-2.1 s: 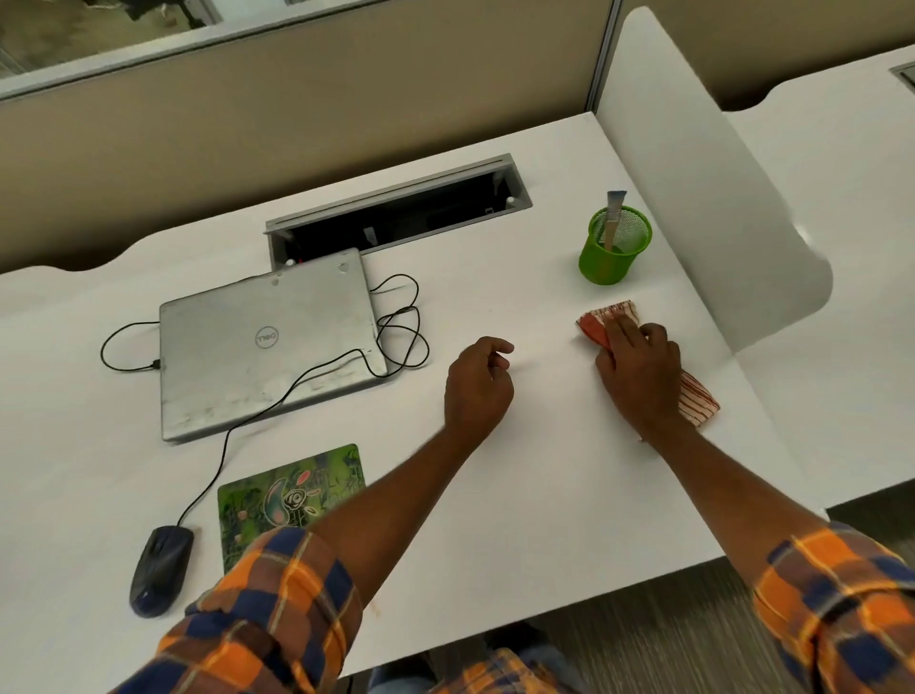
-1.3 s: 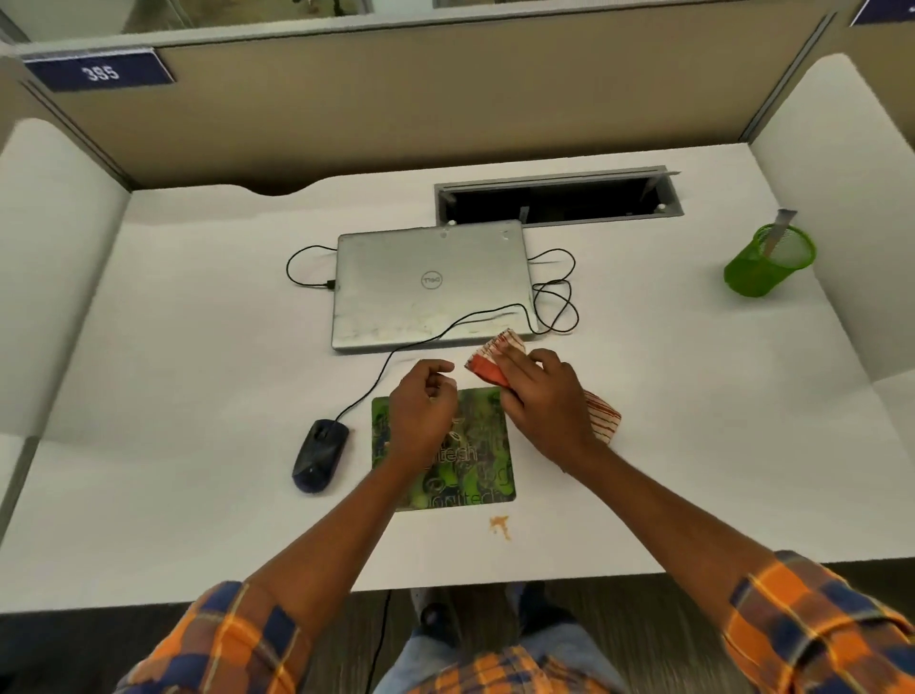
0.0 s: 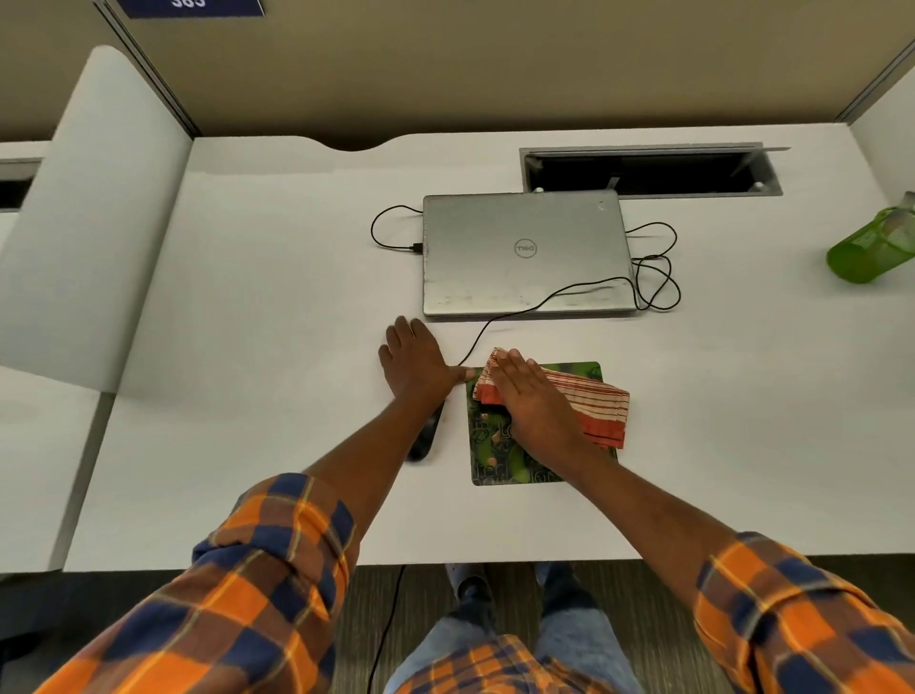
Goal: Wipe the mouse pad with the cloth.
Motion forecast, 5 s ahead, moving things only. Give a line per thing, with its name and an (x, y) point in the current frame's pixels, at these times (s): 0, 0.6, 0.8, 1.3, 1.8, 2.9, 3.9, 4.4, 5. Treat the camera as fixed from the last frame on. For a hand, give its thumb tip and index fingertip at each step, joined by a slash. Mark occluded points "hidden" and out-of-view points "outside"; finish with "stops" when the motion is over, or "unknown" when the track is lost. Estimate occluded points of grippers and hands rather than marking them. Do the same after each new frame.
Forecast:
red and white striped cloth: (560, 398) (548, 413) (552, 433) (552, 419) (574, 454) (558, 392) (597, 375) (544, 385) (551, 386)
right hand: (518, 414)/(497, 360) (511, 441)/(478, 413) (520, 475)/(484, 447) (503, 443)/(480, 418) (544, 496)/(505, 483) (515, 406)/(486, 383) (554, 395)/(543, 385) (501, 402)/(484, 389) (505, 404)/(485, 387)

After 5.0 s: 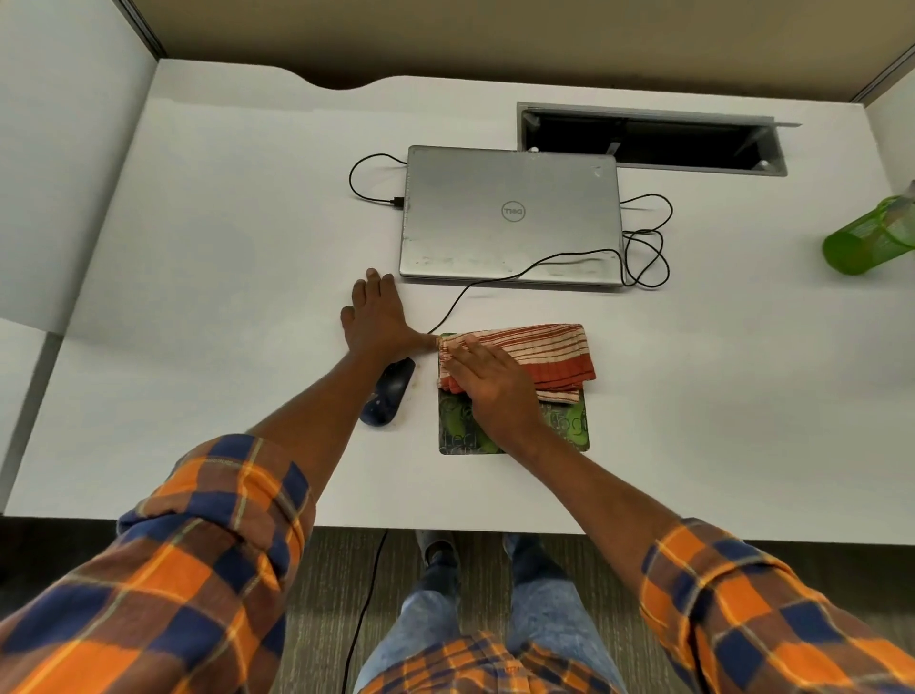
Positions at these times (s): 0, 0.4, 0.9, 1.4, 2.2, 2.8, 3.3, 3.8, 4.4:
red and white striped cloth: (526, 358) (545, 356) (582, 407) (588, 395) (512, 348) (532, 362) (594, 359) (601, 392) (603, 405)
left hand: (438, 343)/(381, 275) (440, 343)/(383, 277) (442, 343)/(385, 278) (465, 425)/(464, 374) (465, 449)/(471, 404) (485, 447)/(472, 403) stops
right hand: (476, 373)/(458, 354) (492, 375)/(471, 356) (544, 441)/(512, 421) (543, 415)/(517, 395) (463, 354)/(441, 332) (483, 384)/(468, 363) (540, 376)/(524, 347) (559, 415)/(536, 392) (562, 428)/(538, 400)

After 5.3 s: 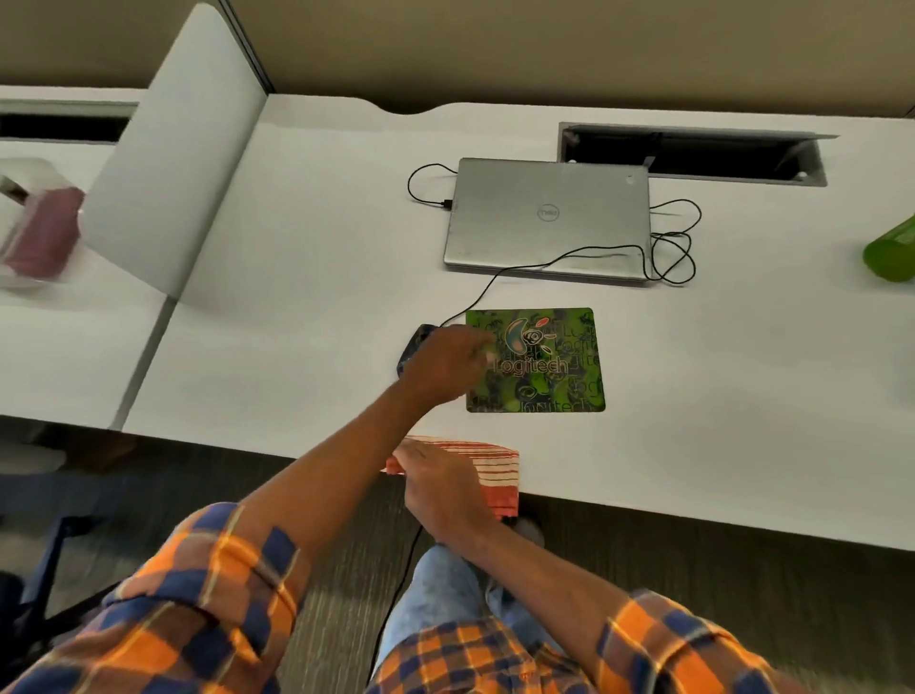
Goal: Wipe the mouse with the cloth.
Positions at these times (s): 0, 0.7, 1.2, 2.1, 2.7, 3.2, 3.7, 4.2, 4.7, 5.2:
red and white striped cloth: (469, 469) (438, 394) (432, 386) (429, 382) (471, 344) (465, 363) (464, 367) (458, 375) stops
left hand: (483, 353)/(489, 343) (404, 381)/(398, 334) (399, 390)/(410, 330) (409, 382)/(406, 337) (412, 378)/(400, 349) (414, 371)/(399, 356) (414, 374)/(402, 353) (413, 384)/(407, 331) stops
right hand: (399, 463)/(390, 444) (441, 347)/(444, 330) (403, 372)/(419, 345) (415, 359)/(418, 342) (439, 339)/(420, 332) (430, 371)/(407, 349) (433, 372)/(412, 350) (426, 381)/(406, 358) (416, 381)/(393, 371) (414, 383)/(388, 372)

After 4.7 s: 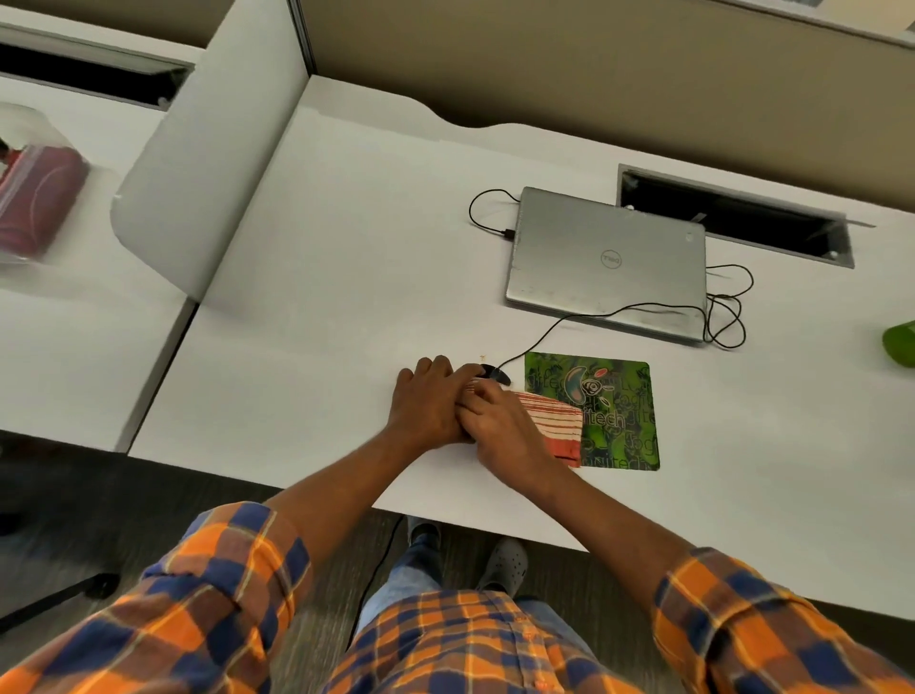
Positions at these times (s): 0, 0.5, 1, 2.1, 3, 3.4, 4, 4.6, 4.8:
red and white striped cloth: (540, 425) (540, 433) (544, 436) (534, 439) (534, 439) (534, 439) (534, 439) (551, 428) (566, 414)
green patterned mouse pad: (590, 409) (590, 409) (590, 409) (594, 409) (599, 410) (599, 410) (627, 410) stops
right hand: (480, 427)/(456, 413) (479, 430)/(455, 417) (471, 423)/(456, 407) (541, 396)/(553, 363) (635, 398)/(658, 386) (633, 390)/(659, 376) (667, 392)/(689, 361) (507, 431)/(479, 402) (512, 408)/(491, 382)

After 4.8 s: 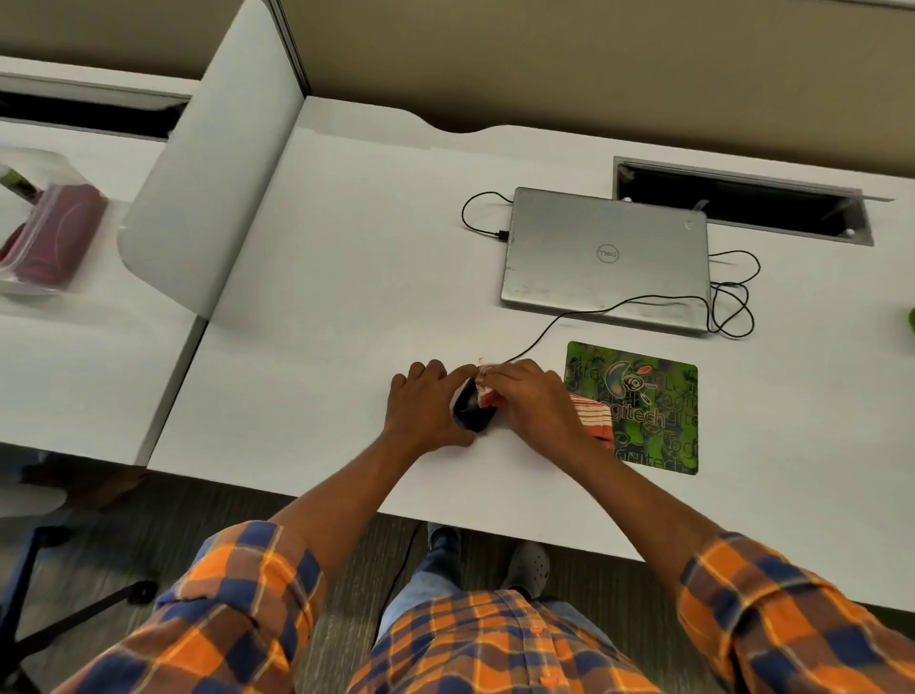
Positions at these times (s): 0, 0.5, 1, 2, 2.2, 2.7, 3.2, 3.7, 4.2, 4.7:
red and white striped cloth: (560, 412) (503, 444) (511, 443) (541, 439) (541, 445) (560, 433) (534, 441) (524, 391) (518, 453) (593, 557)
black wired mouse: (475, 402) (476, 398) (479, 397) (476, 405) (467, 407) (473, 402) (455, 347) (452, 335) (454, 348) (480, 386)
left hand: (475, 437)/(468, 368) (476, 439)/(467, 369) (421, 389)/(472, 368) (431, 392)/(477, 369) (440, 402)/(474, 374) (462, 432)/(472, 380) (452, 376)/(445, 323) (454, 363)/(436, 312) (458, 377)/(445, 326) (490, 419)/(476, 367)
right hand: (509, 409)/(486, 383) (491, 432)/(467, 404) (483, 452)/(466, 409) (519, 424)/(499, 399) (512, 443)/(485, 414) (551, 393)/(555, 367) (511, 429)/(503, 397) (524, 369)/(513, 346) (469, 471)/(442, 448) (535, 611)/(502, 583)

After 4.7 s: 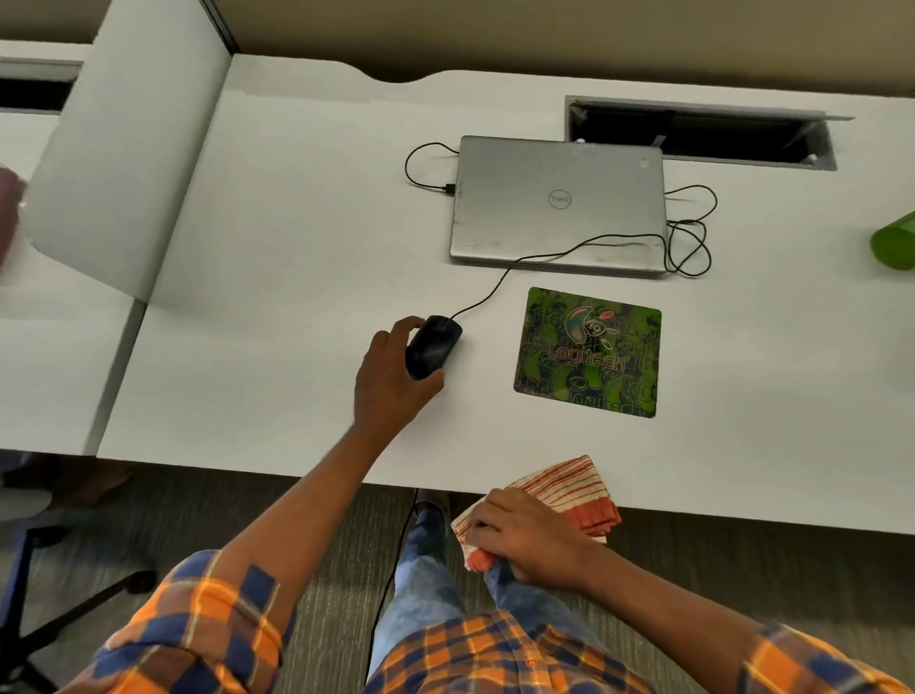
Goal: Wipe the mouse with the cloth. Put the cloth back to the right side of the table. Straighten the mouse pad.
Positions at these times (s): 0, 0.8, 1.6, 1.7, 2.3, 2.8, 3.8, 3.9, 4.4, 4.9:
red and white striped cloth: (550, 505) (690, 466) (881, 430) (902, 424) outside outside outside stops
green patterned mouse pad: (589, 351) (589, 351) (589, 351) (589, 351) (589, 351) (589, 351) (593, 353) (592, 353) (590, 353) (639, 343)
black wired mouse: (432, 346) (482, 371) stops
left hand: (440, 377)/(422, 325) (516, 397)/(453, 352) (687, 342)/(670, 300) (727, 342)/(716, 300) (846, 345)/(836, 306) (803, 345)/(791, 310) (562, 344)/(537, 331) (563, 342)/(536, 331) (544, 333)/(526, 321) (588, 319)/(579, 318)
right hand: (498, 562)/(464, 538) (653, 467)/(632, 430) (866, 405)/(854, 368) (894, 395)/(884, 357) outside (888, 317)/outside (656, 355)/(665, 355) (654, 356)/(665, 353) (647, 356)/(664, 343) (716, 334)/(720, 323)

